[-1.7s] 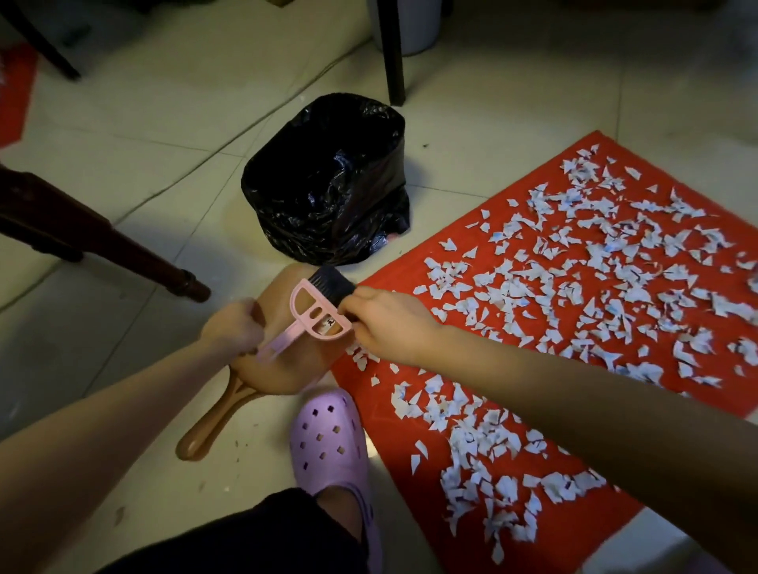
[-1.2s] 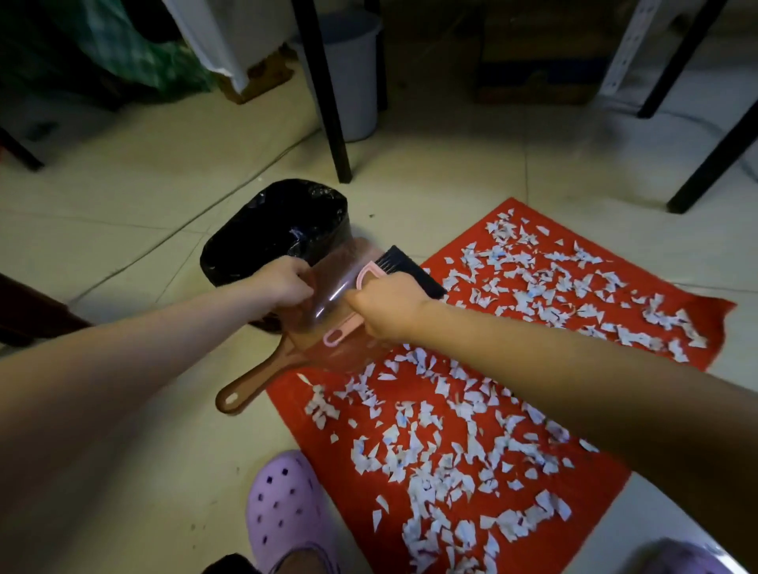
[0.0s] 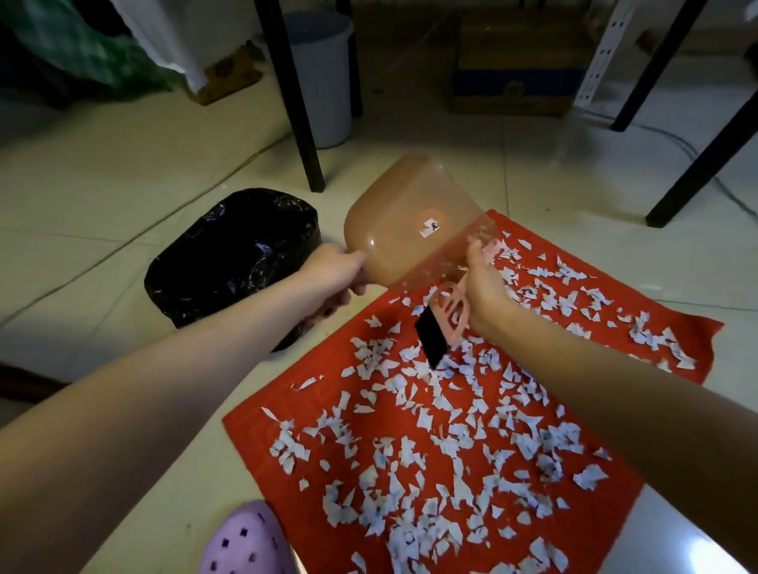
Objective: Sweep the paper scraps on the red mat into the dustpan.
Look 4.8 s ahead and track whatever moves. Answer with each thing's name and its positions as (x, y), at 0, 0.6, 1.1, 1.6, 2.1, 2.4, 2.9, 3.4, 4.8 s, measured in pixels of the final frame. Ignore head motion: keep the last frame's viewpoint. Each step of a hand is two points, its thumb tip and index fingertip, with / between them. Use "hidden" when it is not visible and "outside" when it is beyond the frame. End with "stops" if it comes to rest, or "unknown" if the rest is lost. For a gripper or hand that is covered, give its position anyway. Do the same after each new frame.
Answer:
translucent brown dustpan: (412, 227) (369, 242) (369, 244) (388, 248) (394, 255) (396, 257) (398, 259) (406, 263) (413, 269)
small pink hand broom: (448, 320) (310, 408) (348, 404) (309, 404) (338, 400) (374, 389) (325, 435) (376, 411) (396, 388)
white paper scraps: (468, 408) (468, 408) (475, 375) (477, 385) (481, 385) (487, 381) (476, 386) (485, 383) (500, 381)
left hand: (363, 258)/(365, 281) (332, 279)/(327, 290) (335, 281)/(330, 294) (353, 283)/(351, 299) (360, 289)/(357, 304) (362, 291)/(358, 305) (364, 292)/(361, 307) (372, 296)/(365, 309) (377, 301)/(370, 311)
right hand: (471, 243)/(449, 264) (312, 387)/(301, 376) (339, 389)/(328, 371) (307, 391)/(303, 373) (333, 386)/(337, 357) (375, 372)/(373, 351) (325, 420)/(319, 390) (370, 398)/(358, 373) (396, 370)/(384, 358)

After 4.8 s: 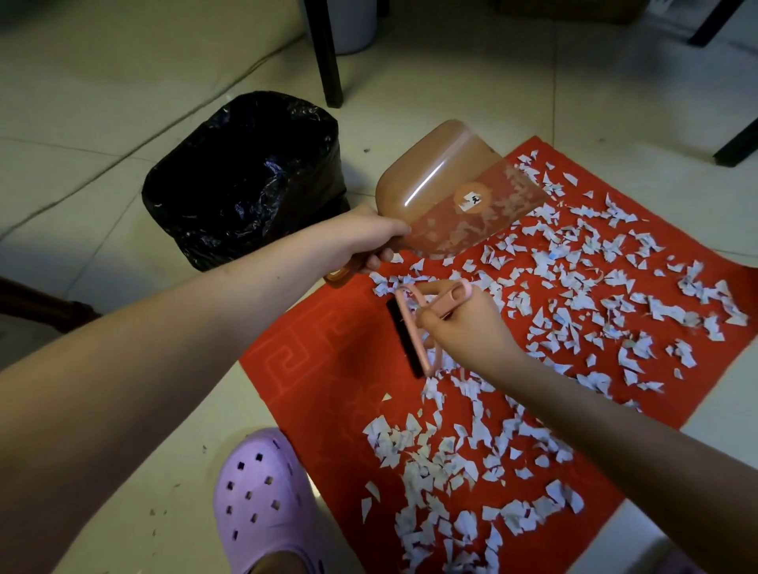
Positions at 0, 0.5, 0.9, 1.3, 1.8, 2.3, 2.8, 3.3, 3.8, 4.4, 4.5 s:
translucent brown dustpan: (452, 193) (462, 197) (460, 199) (467, 204) (469, 202) (481, 207) (471, 211) (475, 215) (485, 233) (519, 263) (519, 272)
small pink hand broom: (418, 327) (386, 423) (413, 359) (383, 486) (420, 376) (444, 359) (422, 398) (429, 385) (449, 472) (429, 548) outside
white paper scraps: (533, 325) (522, 332) (528, 322) (519, 333) (534, 327) (547, 330) (527, 329) (534, 329) (549, 332) (552, 367) (544, 372)
left hand: (407, 229)/(399, 240) (419, 232)/(411, 245) (416, 232)/(408, 246) (422, 237)/(414, 248) (424, 236)/(415, 248) (434, 239)/(423, 250) (426, 243)/(416, 252) (428, 248)/(420, 257) (437, 260)/(427, 273) (452, 294)/(443, 296) (453, 300)/(441, 304)
right hand: (424, 306)/(411, 294) (384, 406)/(361, 385) (420, 345)/(401, 321) (382, 461)/(359, 448) (426, 362)/(408, 340) (449, 341)/(434, 319) (425, 382)/(408, 361) (438, 369)/(423, 348) (445, 448)/(433, 451) (421, 521)/(411, 518) (415, 559)/(406, 553)

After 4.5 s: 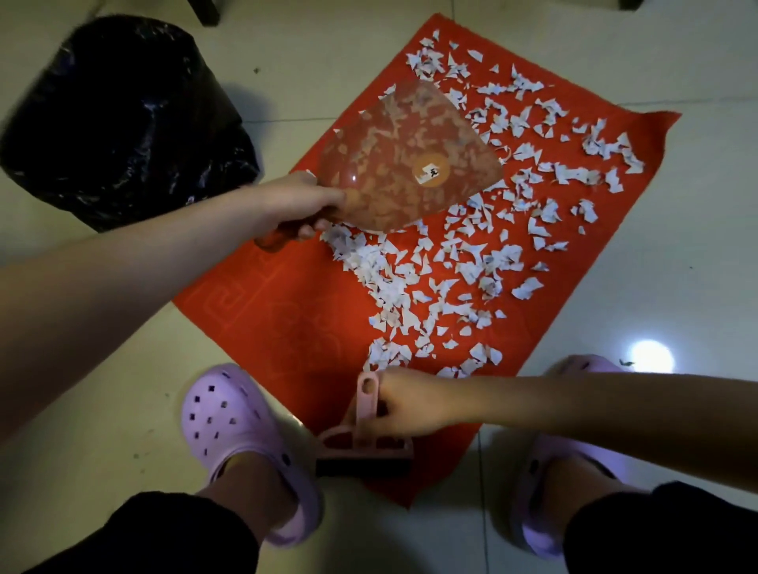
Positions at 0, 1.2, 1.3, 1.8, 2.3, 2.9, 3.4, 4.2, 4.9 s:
translucent brown dustpan: (405, 162) (407, 182) (408, 172) (406, 160) (415, 171) (419, 167) (417, 168) (417, 164) (416, 149)
small pink hand broom: (365, 444) (396, 282) (401, 269) (382, 337) (403, 371) (392, 417) (383, 353) (395, 365) (408, 311)
white paper scraps: (444, 254) (472, 236) (476, 223) (443, 241) (434, 255) (436, 256) (435, 256) (431, 254) (430, 238)
left hand: (349, 206)/(340, 212) (352, 217)/(343, 226) (352, 213)/(346, 221) (356, 205)/(348, 215) (362, 211)/(355, 219) (366, 208)/(357, 217) (365, 209)/(357, 218) (367, 206)/(359, 217) (365, 200)/(360, 209)
right hand: (348, 429)/(347, 429) (384, 267)/(390, 269) (398, 254)/(398, 255) (377, 315)/(373, 318) (388, 357)/(386, 357) (380, 401)/(368, 400) (382, 350)/(363, 335) (386, 349)/(369, 340) (398, 287)/(397, 296)

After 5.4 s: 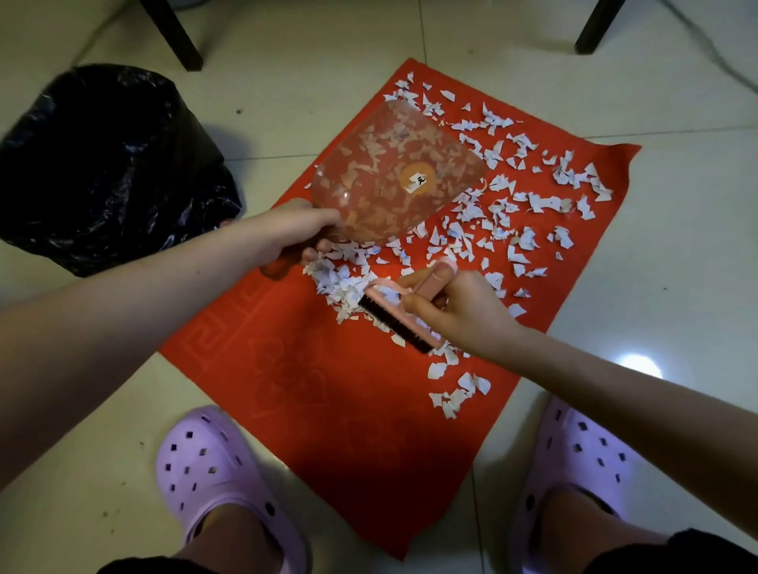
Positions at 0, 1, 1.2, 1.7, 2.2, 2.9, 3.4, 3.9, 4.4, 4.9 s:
translucent brown dustpan: (391, 175) (398, 189) (397, 187) (398, 187) (391, 164) (410, 174) (412, 179) stops
small pink hand broom: (406, 310) (428, 360) (417, 292) (431, 336) (455, 287) (498, 324) (454, 328) (453, 348) (412, 337) (453, 300)
white paper scraps: (403, 260) (410, 272) (403, 266) (407, 270) (395, 266) (410, 276) (408, 272) (408, 276) (403, 274) (400, 271)
left hand: (344, 225)/(343, 233) (352, 235)/(350, 244) (351, 234)/(349, 244) (352, 233)/(349, 245) (348, 216)/(343, 226) (364, 222)/(359, 233) stops
right hand: (405, 293)/(394, 287) (415, 345)/(401, 346) (424, 291)/(410, 275) (421, 323)/(406, 318) (467, 264)/(447, 243) (486, 287)/(500, 297) (449, 302)/(459, 307) (440, 321)/(450, 327) (423, 334)/(419, 330) (447, 294)/(449, 294)

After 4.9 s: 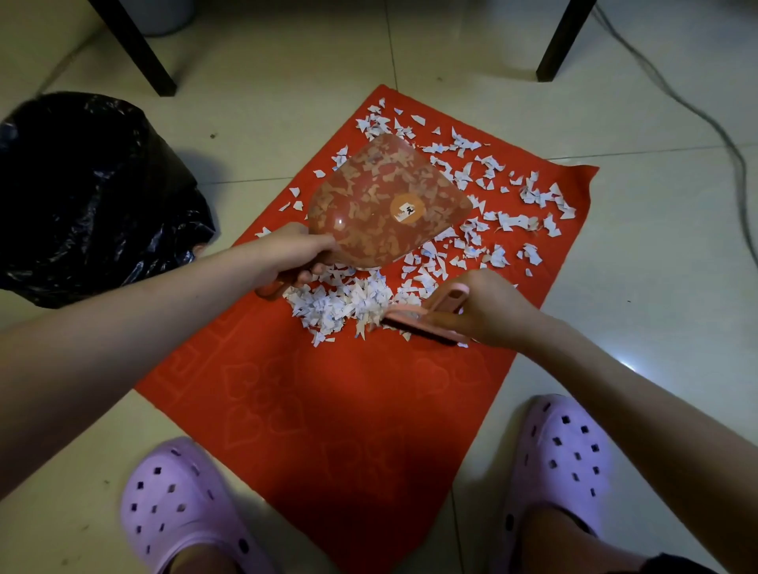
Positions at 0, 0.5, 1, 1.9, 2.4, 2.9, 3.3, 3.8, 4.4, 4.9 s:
translucent brown dustpan: (384, 204) (381, 204) (375, 187) (379, 194) (387, 184) (407, 187) (435, 174) (410, 168) (406, 165) (410, 161)
small pink hand broom: (426, 321) (423, 345) (494, 288) (506, 291) (493, 291) (499, 261) (556, 268) (532, 246) (517, 245) (512, 240)
white paper scraps: (373, 293) (374, 295) (383, 293) (384, 294) (382, 292) (385, 293) (390, 292) stops
left hand: (340, 248)/(334, 260) (337, 249)/(332, 261) (337, 237)/(336, 250) (341, 242)/(335, 254) (348, 232)/(346, 244) (370, 234)/(366, 245) (396, 223)/(391, 234) (374, 217)/(370, 227) (371, 215)/(370, 227) (375, 209)/(373, 220)
right hand: (419, 315)/(423, 314) (415, 335)/(419, 329) (516, 251)/(498, 247) (512, 261)/(503, 257) (496, 251)/(497, 249) (522, 233)/(517, 233) (586, 221)/(564, 242) (546, 206)/(537, 226) (526, 213)/(521, 231) (522, 206)/(515, 224)

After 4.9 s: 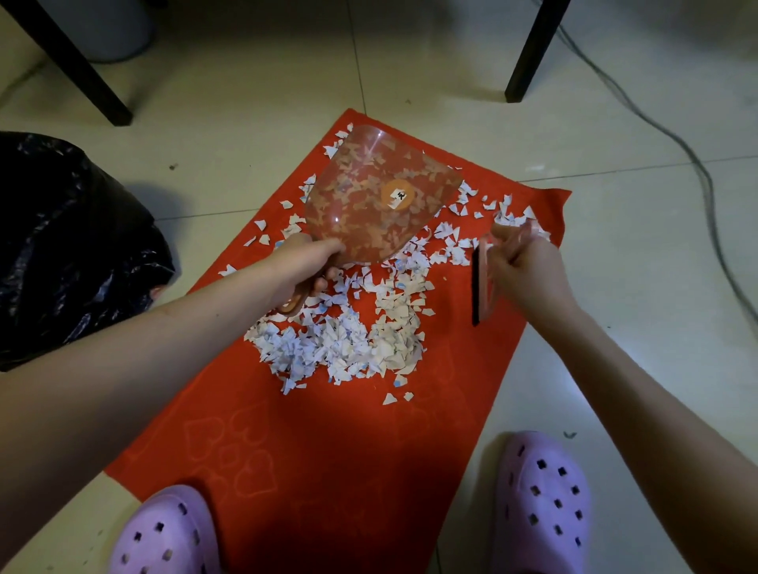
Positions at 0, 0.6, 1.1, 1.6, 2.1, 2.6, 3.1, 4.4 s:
translucent brown dustpan: (377, 196) (405, 186) (397, 186) (390, 190) (407, 173) (407, 190) (401, 188) (383, 186)
small pink hand broom: (486, 276) (544, 256) (520, 239) (513, 235) (494, 242) (502, 241) (505, 235) (485, 211)
left hand: (342, 247)/(340, 258) (374, 235)/(370, 246) (367, 237)/(365, 247) (360, 242)/(356, 252) (380, 225)/(380, 236) (381, 237)/(379, 249) (377, 237)/(375, 250) (360, 234)/(358, 244)
right hand: (494, 241)/(488, 258) (559, 211)/(555, 240) (527, 200)/(530, 238) (522, 192)/(517, 212) (501, 206)/(500, 229) (513, 201)/(513, 233) (513, 200)/(510, 218) (486, 177)/(487, 195)

